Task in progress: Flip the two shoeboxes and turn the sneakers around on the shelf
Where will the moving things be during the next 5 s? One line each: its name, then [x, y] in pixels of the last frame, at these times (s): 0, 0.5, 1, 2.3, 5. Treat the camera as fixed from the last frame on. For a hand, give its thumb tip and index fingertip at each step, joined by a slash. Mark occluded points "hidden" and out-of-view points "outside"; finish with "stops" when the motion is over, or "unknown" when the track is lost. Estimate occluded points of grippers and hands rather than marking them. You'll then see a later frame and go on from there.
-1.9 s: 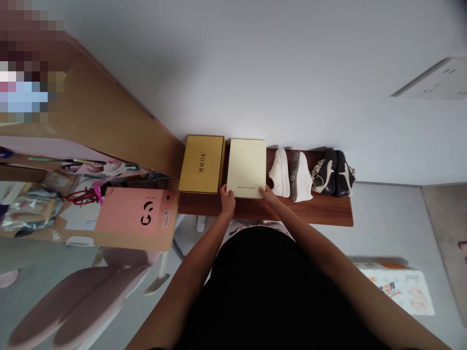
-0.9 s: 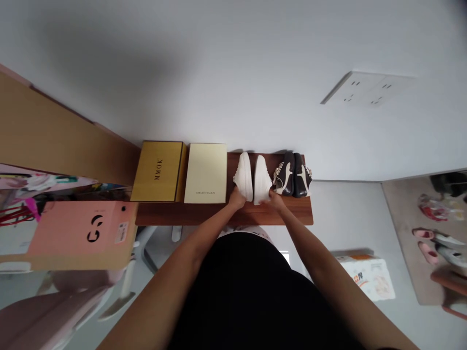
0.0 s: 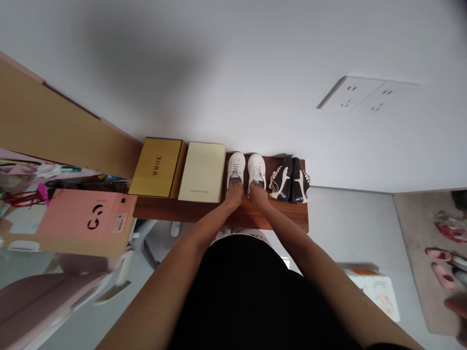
left hand: [240, 190]/[240, 189] [245, 191]/[243, 186] [283, 201]/[278, 192] [284, 190]/[284, 191] unknown
right hand: [251, 194]/[251, 192] [264, 194]/[263, 190] [293, 200]/[299, 199] [290, 195]/[289, 192] unknown

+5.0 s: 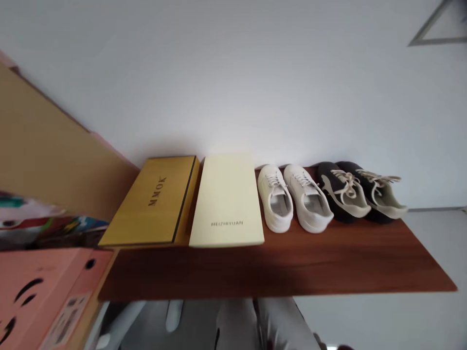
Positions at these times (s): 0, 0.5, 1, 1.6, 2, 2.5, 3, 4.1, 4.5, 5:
gold shoebox: [155, 199] [155, 199] [155, 199] [160, 198] [128, 185] [165, 204] [162, 201] [161, 207] stops
cream shoebox: [228, 199] [228, 199] [228, 199] [228, 197] [230, 215] [235, 198] [234, 206] stops
white sneaker: [275, 197] [275, 197] [275, 197] [275, 197] [275, 197] [275, 197] [275, 197] [285, 189] [289, 197] [289, 197]
white sneaker: [308, 197] [308, 197] [308, 197] [308, 197] [308, 197] [308, 197] [308, 197] [319, 198] [325, 198] [325, 198]
black sneaker: [341, 191] [341, 191] [341, 191] [341, 191] [341, 191] [341, 191] [341, 191] [341, 191] [341, 191] [348, 183]
black sneaker: [376, 192] [376, 192] [376, 192] [376, 192] [376, 192] [376, 192] [376, 192] [376, 192] [376, 192] [400, 183]

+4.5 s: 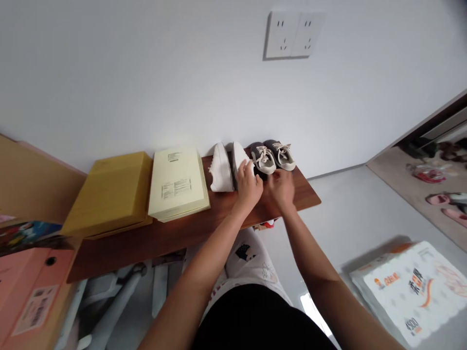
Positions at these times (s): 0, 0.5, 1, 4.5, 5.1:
gold shoebox: [113, 193] [113, 193] [113, 193] [102, 199] [108, 201]
black sneaker: [281, 156] [294, 146] [283, 149] [279, 155] [279, 155]
left hand: [258, 174]/[254, 159] [264, 158]/[267, 158] [271, 183]/[263, 171] [72, 236]/[79, 231] [70, 227]/[71, 220]
right hand: [269, 173]/[274, 169] [300, 156]/[299, 156] [295, 163]/[304, 163] [113, 212]/[127, 196] [119, 215]/[135, 206]

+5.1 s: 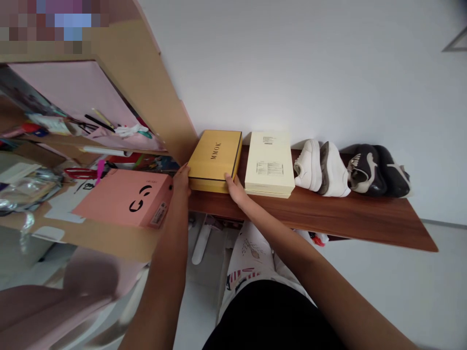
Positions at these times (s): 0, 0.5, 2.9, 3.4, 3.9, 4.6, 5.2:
left hand: [189, 169]/[189, 164] [189, 166]/[189, 163] [247, 183]/[248, 182] [247, 181]/[244, 177] [245, 179]/[239, 177] [316, 186]/[301, 172] [312, 187]/[312, 175]
right hand: [226, 173]/[228, 171] [225, 172]/[232, 171] [301, 184]/[299, 173] [287, 183]/[280, 179] [296, 184]/[289, 179] [329, 189]/[337, 184] [326, 192]/[329, 182]

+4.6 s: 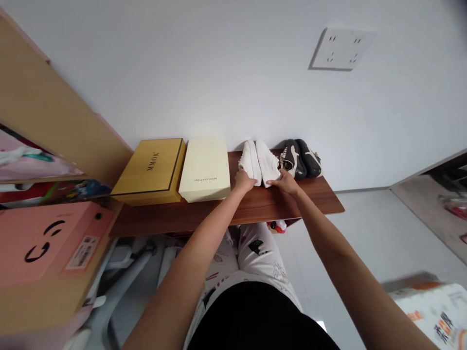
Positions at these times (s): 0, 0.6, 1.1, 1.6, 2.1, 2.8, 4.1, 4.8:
left hand: [257, 182]/[245, 171] [254, 183]/[253, 172] [252, 183]/[252, 173] [268, 176]/[267, 167] [299, 179]/[291, 170] [298, 177]/[300, 171] [233, 228]/[233, 235] [134, 184]/[131, 188]
right hand: [266, 182]/[274, 176] [267, 185]/[268, 176] [263, 185]/[262, 175] [277, 175]/[278, 166] [308, 176]/[317, 172] [307, 179]/[306, 169] [239, 223]/[240, 220] [212, 181]/[220, 186]

